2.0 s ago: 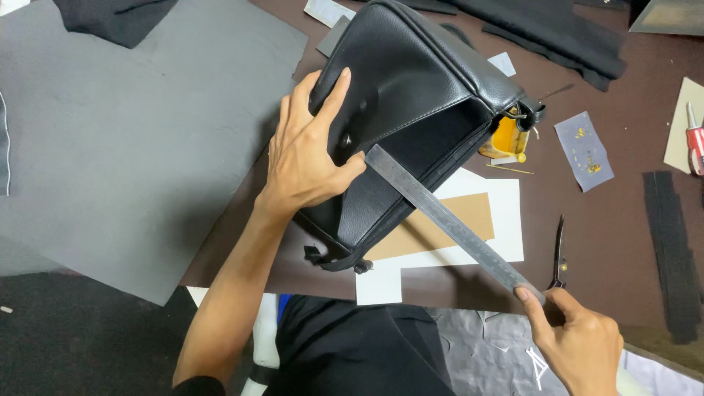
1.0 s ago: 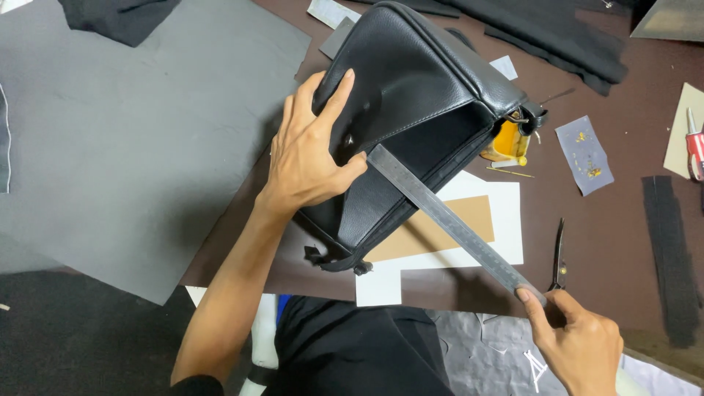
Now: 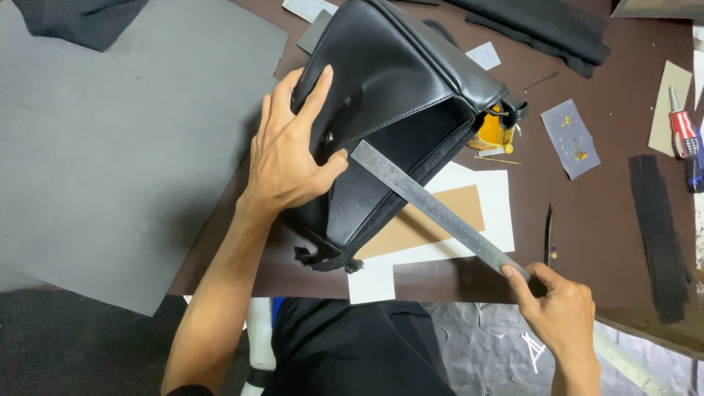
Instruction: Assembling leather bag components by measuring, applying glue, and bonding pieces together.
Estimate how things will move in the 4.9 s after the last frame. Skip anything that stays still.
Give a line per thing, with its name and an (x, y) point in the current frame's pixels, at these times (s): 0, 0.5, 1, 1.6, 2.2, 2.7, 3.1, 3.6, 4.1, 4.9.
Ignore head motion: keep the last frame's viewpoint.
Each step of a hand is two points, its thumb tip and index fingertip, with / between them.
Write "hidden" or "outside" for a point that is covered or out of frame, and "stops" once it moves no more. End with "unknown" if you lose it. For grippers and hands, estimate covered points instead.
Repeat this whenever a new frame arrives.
black leather bag: (382, 123) (381, 123) (376, 121) (311, 113) (106, 60) (119, 54) (156, 61) stops
long steel ruler: (495, 257) (495, 258) (495, 262) (543, 232) (445, 223) (444, 244) (417, 212) (404, 203) (411, 207) (418, 216)
left hand: (341, 155)/(330, 69) (341, 155)/(329, 70) (330, 146)/(317, 64) (239, 126)/(224, 60) (82, 110)/(91, 79) (94, 75)/(104, 74) (184, 145)/(160, 126) (292, 221)/(280, 201) (325, 215)/(313, 198) (449, 170)/(457, 119)
right hand: (509, 270)/(524, 291) (507, 269)/(520, 290) (514, 276)/(526, 297) (564, 287)/(552, 314) (470, 255)/(478, 267) (450, 235)/(447, 219) (439, 218)/(427, 193) (441, 213)/(430, 195) (512, 191)/(533, 177) (500, 165)/(519, 151)

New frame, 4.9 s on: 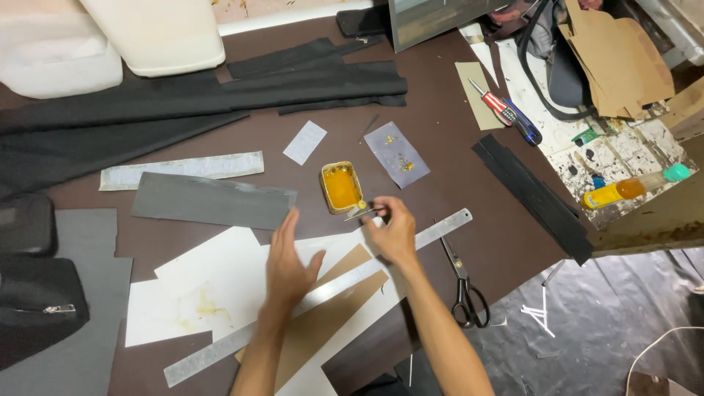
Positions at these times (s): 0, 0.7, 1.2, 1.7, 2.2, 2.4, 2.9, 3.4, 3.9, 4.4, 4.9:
small glue-stained gray sheet: (396, 154) (396, 154) (396, 154) (389, 155) (335, 170) (337, 171) (340, 167) (340, 170) (348, 170) stops
small white tube with yellow cap: (356, 209) (453, 159) (436, 156) (438, 153) (355, 211) (366, 188) (352, 172) (351, 165) (344, 182) stops
left hand: (320, 254)/(297, 214) (346, 212)/(311, 154) (348, 210)/(314, 156) (344, 213)/(312, 158) (344, 212)/(301, 157) (343, 216)/(299, 159) (341, 215)/(312, 162) (317, 199)/(300, 171) (233, 289)/(237, 269) (158, 388)/(155, 378) (165, 390)/(166, 374)
right hand: (367, 220)/(374, 202) (443, 164)/(444, 163) (424, 172)/(432, 165) (414, 166)/(425, 159) (337, 207)/(354, 216) (340, 193)/(358, 199) (352, 178)/(349, 167) (350, 180)/(351, 141) (352, 193)/(364, 160) (277, 219)/(290, 180) (289, 228)/(293, 221)

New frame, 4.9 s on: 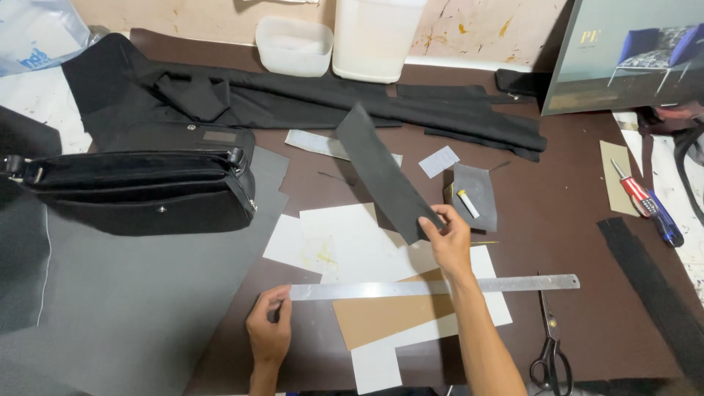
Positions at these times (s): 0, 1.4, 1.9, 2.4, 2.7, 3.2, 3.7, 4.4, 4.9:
dark gray leather panel with white backing: (387, 176) (359, 307) (360, 308) (359, 314) (353, 325) (365, 316) (358, 321) (417, 264) (376, 291)
narrow pale glue-coated strip: (324, 145) (324, 145) (346, 153) (455, 290) (407, 348) (227, 348) (264, 340) (286, 335) (253, 338)
left hand: (285, 299)/(289, 289) (292, 318)/(279, 297) (293, 326)/(277, 306) (289, 333)/(276, 316) outside/(385, 343) (257, 370)/(237, 341) (283, 363)/(263, 329) (297, 355)/(287, 323) (270, 356)/(254, 342)
right hand: (422, 218)/(427, 214) (391, 180)/(394, 168) (384, 169)/(393, 168) (486, 268)/(503, 267) (419, 326)/(430, 320) (422, 313)/(444, 295) (406, 316)/(429, 319) (482, 296)/(490, 275) (445, 314)/(444, 288)

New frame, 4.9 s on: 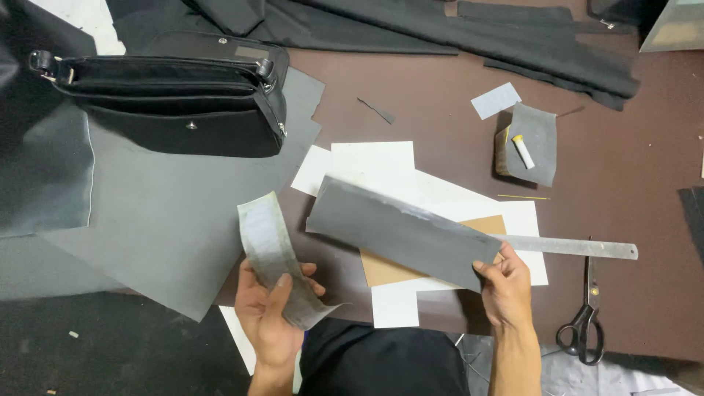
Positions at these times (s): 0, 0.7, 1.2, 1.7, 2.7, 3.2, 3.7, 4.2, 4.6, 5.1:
dark gray leather panel with white backing: (403, 232) (393, 247) (393, 247) (393, 247) (393, 246) (550, 165) (518, 185) (441, 205) (403, 252) (407, 269)
narrow pale glue-coated strip: (275, 260) (298, 266) (342, 296) (375, 291) (328, 273) (354, 270) (399, 271) (411, 254) stops
left hand: (289, 277)/(274, 263) (308, 283)/(297, 263) (288, 268)/(282, 257) (305, 276)/(299, 268) (268, 275)/(242, 260) (296, 269)/(271, 254) (342, 267)/(325, 250) (435, 327)/(408, 281) (337, 289)/(325, 280) (324, 283)/(314, 263)
right hand: (474, 263)/(477, 237) (402, 304)/(401, 255) (393, 321)/(385, 288) (465, 294)/(436, 287) (441, 264)/(476, 245) (578, 241)/(595, 242) (584, 278)/(596, 274) (477, 295)/(495, 289) (416, 327)/(437, 278) (520, 277)/(511, 253)

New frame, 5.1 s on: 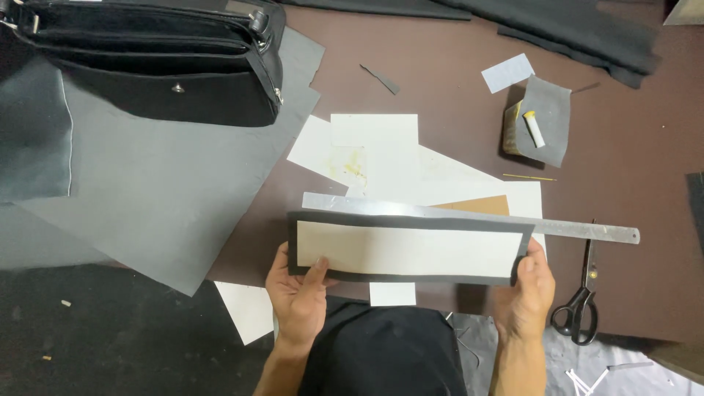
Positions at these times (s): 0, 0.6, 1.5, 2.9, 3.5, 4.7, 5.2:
dark gray leather panel with white backing: (409, 249) (404, 254) (410, 279) (406, 260) stops
left hand: (322, 262)/(311, 240) (327, 260)/(315, 241) (319, 278)/(311, 285) (327, 249)/(310, 228) (325, 249)/(308, 229) (325, 249)/(307, 231) (324, 249)/(309, 234)
right hand: (525, 260)/(516, 235) (483, 259)/(490, 240) (492, 287)/(497, 273) (478, 279)/(488, 266) (473, 275)/(485, 268) stops

